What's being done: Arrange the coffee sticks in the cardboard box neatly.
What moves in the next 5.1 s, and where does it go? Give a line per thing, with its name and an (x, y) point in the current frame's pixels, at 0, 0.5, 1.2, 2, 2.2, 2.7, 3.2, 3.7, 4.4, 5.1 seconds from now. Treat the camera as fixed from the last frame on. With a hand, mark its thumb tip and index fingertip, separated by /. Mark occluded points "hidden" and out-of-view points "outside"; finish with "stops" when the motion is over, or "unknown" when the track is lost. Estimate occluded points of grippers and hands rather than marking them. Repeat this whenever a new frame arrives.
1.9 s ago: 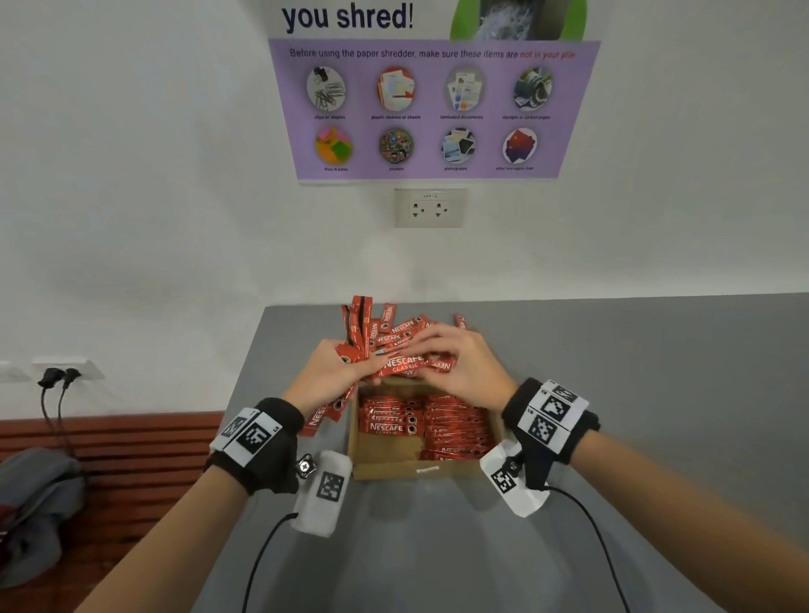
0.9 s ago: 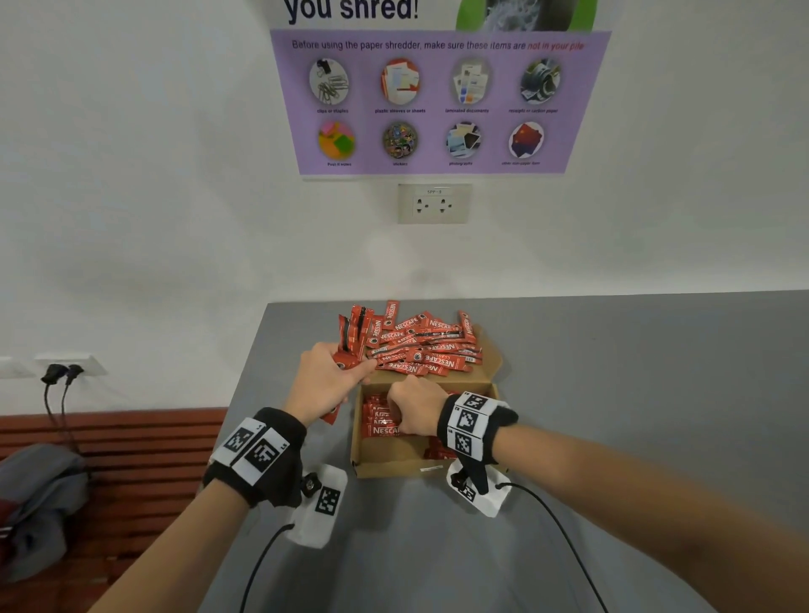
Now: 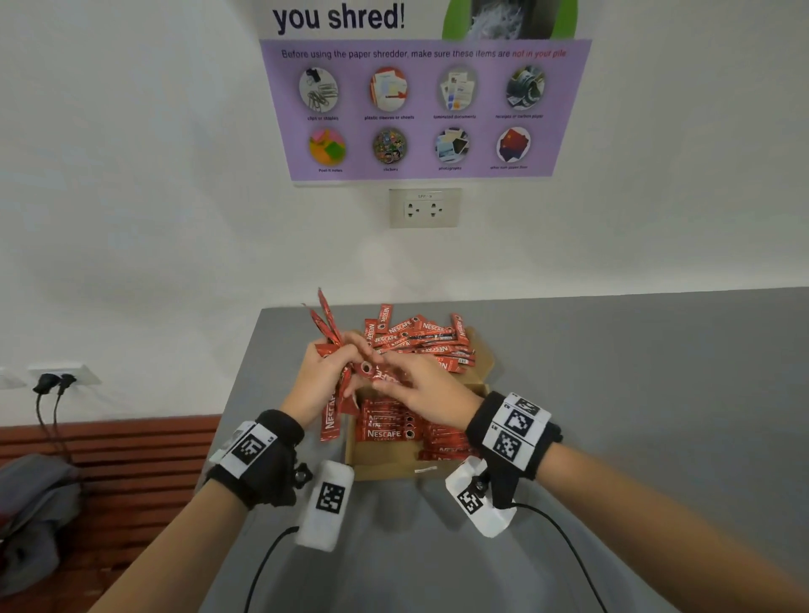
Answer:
small bunch of red coffee sticks: (335, 364) (338, 361) (322, 353) (331, 359) (328, 361) (347, 370) (359, 385) (357, 386) (355, 385) (331, 416)
red Nescafe coffee stick: (377, 373) (395, 370) (379, 422) (378, 443) (384, 449) (384, 449) (384, 449) (376, 439) (375, 439) (386, 438)
left hand: (366, 351)/(371, 354) (371, 363)/(371, 365) (352, 351)/(353, 350) (362, 361)/(363, 360) (360, 362)/(362, 364) (367, 378)/(367, 383) (359, 410)/(351, 413) (359, 409)/(351, 415) (359, 407)/(351, 413) (374, 395)/(390, 385)
right hand: (373, 380)/(368, 373) (396, 377)/(401, 368) (389, 430)/(388, 420) (390, 436)/(390, 432) (382, 425)/(386, 421) (389, 408)/(385, 409) (397, 454)/(395, 430) (391, 429)/(394, 415) (381, 439)/(391, 415) (394, 387)/(394, 378)

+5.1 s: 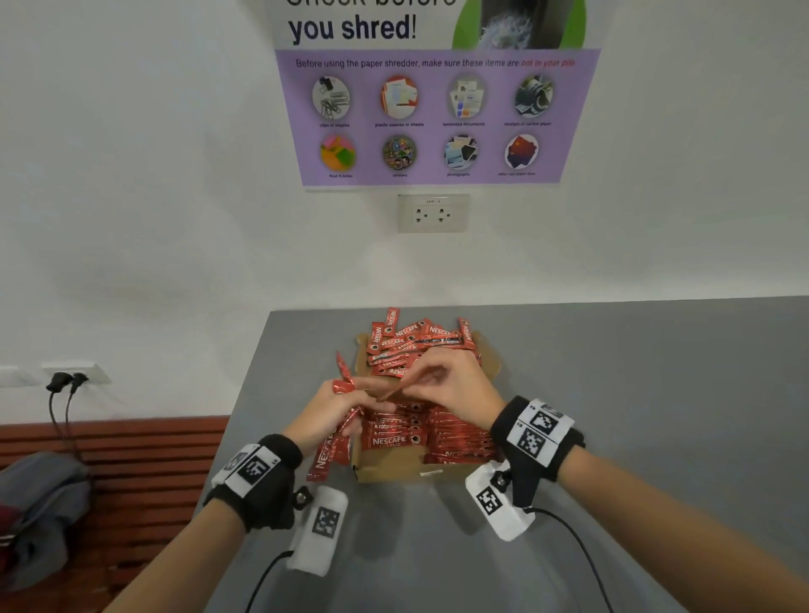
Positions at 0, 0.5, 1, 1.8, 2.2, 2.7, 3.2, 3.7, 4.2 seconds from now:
small bunch of red coffee sticks: (339, 417) (350, 389) (343, 391) (350, 388) (357, 389) (371, 395) (355, 394) (365, 404) (368, 419)
red Nescafe coffee stick: (399, 388) (399, 412) (390, 449) (386, 444) (388, 444) (391, 445) (391, 445) (391, 445) hidden
red Nescafe coffee stick: hidden hidden hidden hidden hidden hidden (407, 401) (396, 430) (388, 443)
left hand: (381, 397)/(397, 387) (381, 402)/(382, 398) (363, 395)/(366, 392) (371, 394)/(374, 393) (379, 396)/(379, 395) (390, 409)/(383, 412) (392, 395)/(398, 390) (390, 427)/(382, 420) (383, 449)/(371, 418)
right hand: (401, 390)/(402, 381) (418, 390)/(404, 386) (406, 440)/(400, 440) (403, 437)/(396, 429) (401, 433)/(399, 423) (382, 379)/(372, 369) (417, 399)/(402, 390) (403, 433)/(399, 428) (408, 438)/(404, 437)

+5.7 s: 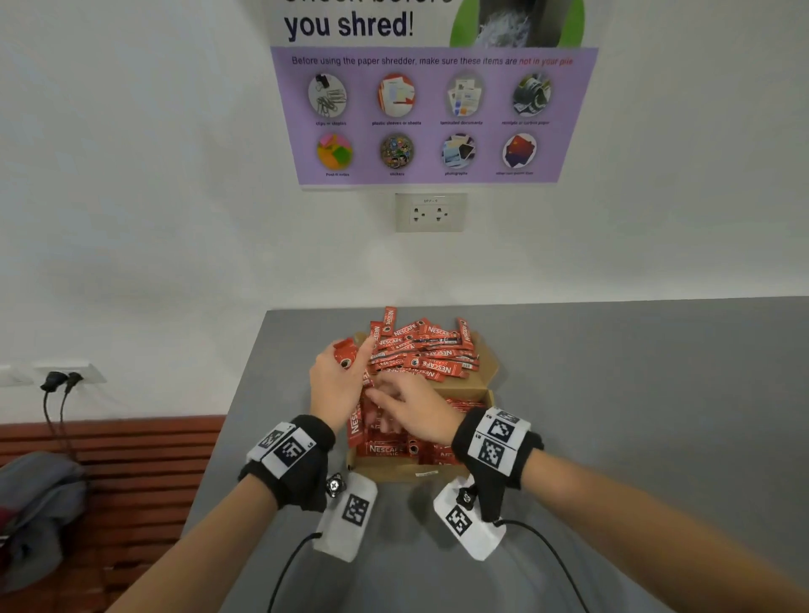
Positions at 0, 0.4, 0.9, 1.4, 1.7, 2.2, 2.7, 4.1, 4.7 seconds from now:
small bunch of red coffee sticks: (345, 356) (329, 399) (348, 400) (366, 425) (370, 430) (365, 434) (363, 431) (352, 385) (365, 411)
red Nescafe coffee stick: (370, 387) (375, 381) (382, 445) (387, 451) stops
left hand: (373, 336)/(365, 366) (362, 341)/(357, 360) (375, 429)/(378, 421) (375, 448)/(368, 426) (375, 437)/(367, 421) (366, 438)/(364, 427) (369, 446)/(367, 434) (373, 385)/(369, 394) (384, 425)/(375, 425)
right hand: (364, 392)/(364, 399) (385, 396)/(384, 401) (406, 451)/(403, 445) (408, 452)/(405, 436) (408, 456)/(405, 437) (401, 437)/(400, 437) (402, 441)/(400, 445) (394, 445)/(399, 435) (396, 416)/(394, 408)

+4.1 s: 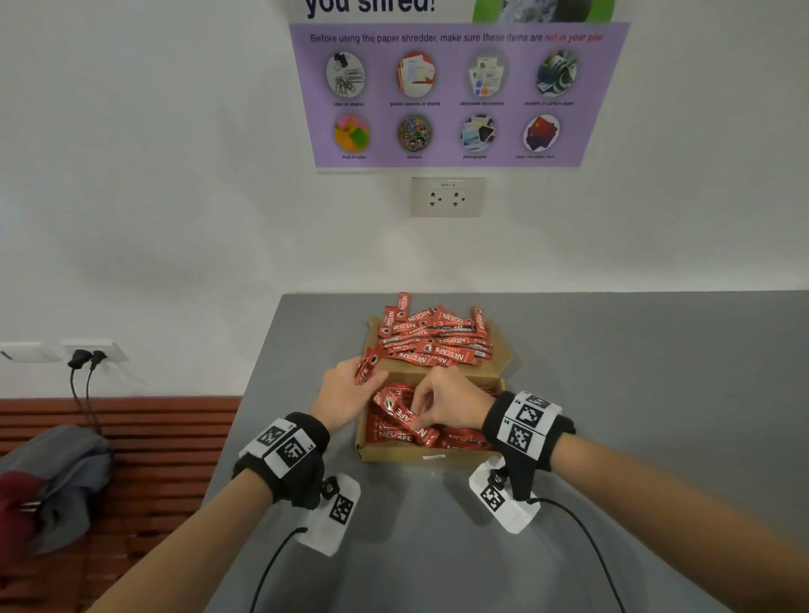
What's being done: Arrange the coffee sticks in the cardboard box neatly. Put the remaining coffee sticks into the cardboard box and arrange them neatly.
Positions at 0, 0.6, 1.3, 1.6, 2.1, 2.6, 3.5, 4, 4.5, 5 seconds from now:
small bunch of red coffee sticks: (367, 368) (379, 394) (391, 411) hidden hidden hidden hidden hidden hidden hidden
red Nescafe coffee stick: (404, 416) (398, 408) (398, 436) (397, 441) (396, 442) hidden hidden hidden hidden hidden
red Nescafe coffee stick: hidden hidden hidden hidden (406, 391) (390, 441) (395, 444) hidden hidden hidden
red Nescafe coffee stick: hidden hidden hidden hidden hidden (379, 370) (401, 413) (398, 441) stops
left hand: (387, 368)/(383, 377) (397, 408)/(388, 408) (388, 435)/(384, 411) (389, 433)/(386, 409) (396, 386)/(404, 390) (379, 365)/(385, 369) (397, 406)/(402, 400) (389, 435)/(391, 432) (390, 435)/(394, 436) (383, 353)/(389, 354)
right hand: (407, 428)/(412, 418) (410, 400)/(407, 392) (421, 439)/(423, 436) (418, 439)/(423, 435) (416, 387)/(416, 387) (414, 441)/(416, 438) (417, 414)/(417, 410) (421, 437)/(417, 442) (421, 441)/(417, 442) (451, 332)/(452, 327)

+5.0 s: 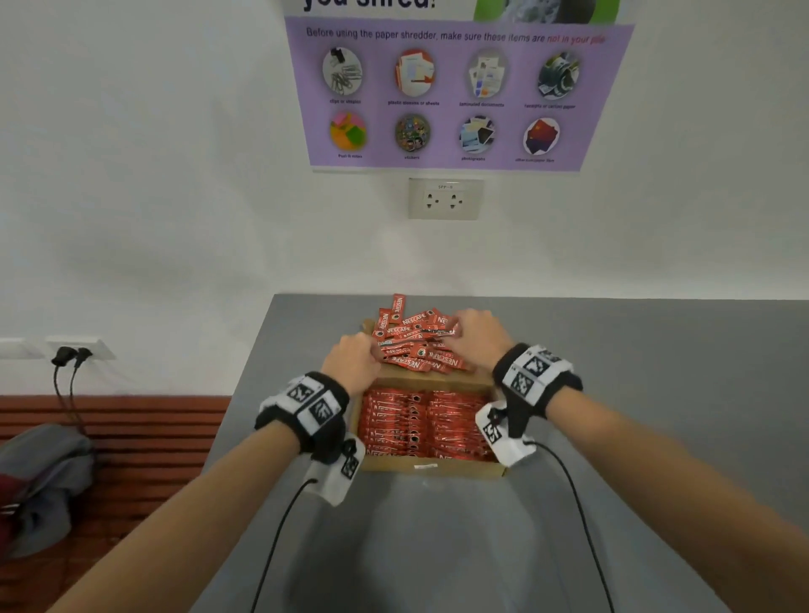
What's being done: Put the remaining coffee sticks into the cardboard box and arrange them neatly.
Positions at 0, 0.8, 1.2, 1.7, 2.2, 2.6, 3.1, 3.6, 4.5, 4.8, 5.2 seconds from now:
large bunch of red coffee sticks: (417, 344) (432, 342) (434, 347) (434, 350) (427, 336) (414, 335) (409, 337) (401, 332) (406, 338) (405, 349) (396, 355)
left hand: (376, 357)/(382, 358) (424, 319)/(409, 303) (429, 338)/(430, 314) (432, 328)/(430, 304) (431, 283)/(430, 290) (410, 295)/(415, 296) (410, 303)/(411, 301) (395, 296)/(398, 298) (394, 323)/(396, 332) (395, 320)/(409, 331) (425, 358)/(408, 340)
right hand: (445, 336)/(447, 331) (418, 325)/(444, 312) (433, 330)/(442, 319) (434, 325)/(437, 322) (456, 313)/(458, 322) (419, 338)/(445, 328) (417, 369)/(430, 349) (434, 357)/(448, 350) (435, 347)/(427, 333) (408, 362)/(398, 354) (381, 390)/(385, 356)

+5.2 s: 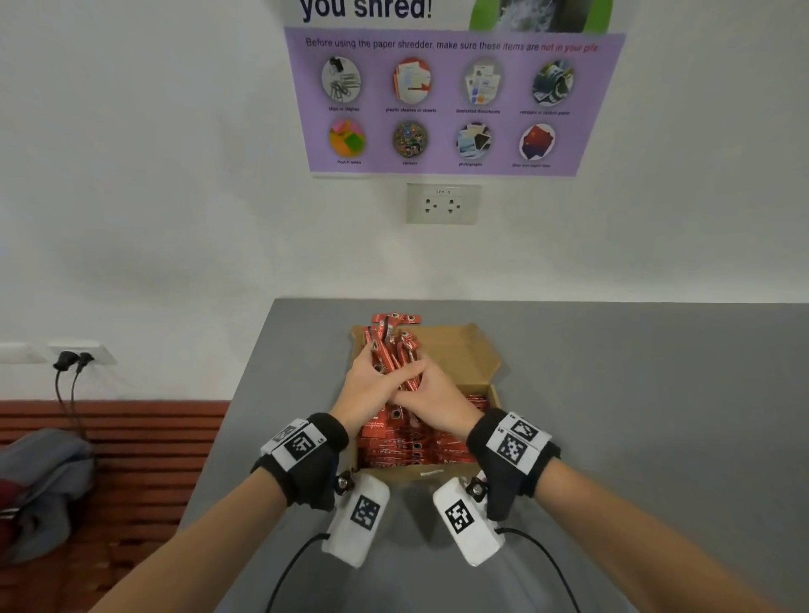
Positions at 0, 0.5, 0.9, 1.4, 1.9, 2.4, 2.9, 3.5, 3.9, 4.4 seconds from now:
large bunch of red coffee sticks: (393, 358) (376, 375) (342, 381) (352, 384) (361, 380) (398, 418) (403, 422) (401, 425) (392, 416) (398, 425)
red Nescafe coffee stick: hidden hidden (417, 394) (450, 395) hidden hidden hidden hidden hidden hidden
red Nescafe coffee stick: hidden hidden (391, 388) (391, 388) (391, 384) (403, 368) (393, 384) hidden hidden hidden
red Nescafe coffee stick: hidden hidden hidden hidden hidden hidden hidden (409, 342) (431, 367) (428, 364)
left hand: (423, 361)/(406, 343) (387, 358)/(386, 354) (354, 356)/(354, 354) (370, 368)/(366, 359) (372, 398)/(368, 394) (384, 433)/(395, 413) (388, 434)/(393, 416) (383, 435)/(389, 412) (384, 432)/(392, 401) (382, 444)/(390, 416)
right hand: (379, 393)/(383, 359) (396, 378)/(394, 352) (418, 385)/(424, 400) (445, 377)/(448, 377) (387, 400)/(405, 400) (413, 376)/(419, 374) (399, 382)/(404, 392) (409, 355)/(396, 352) (424, 351)/(429, 353) (427, 364)/(422, 351)

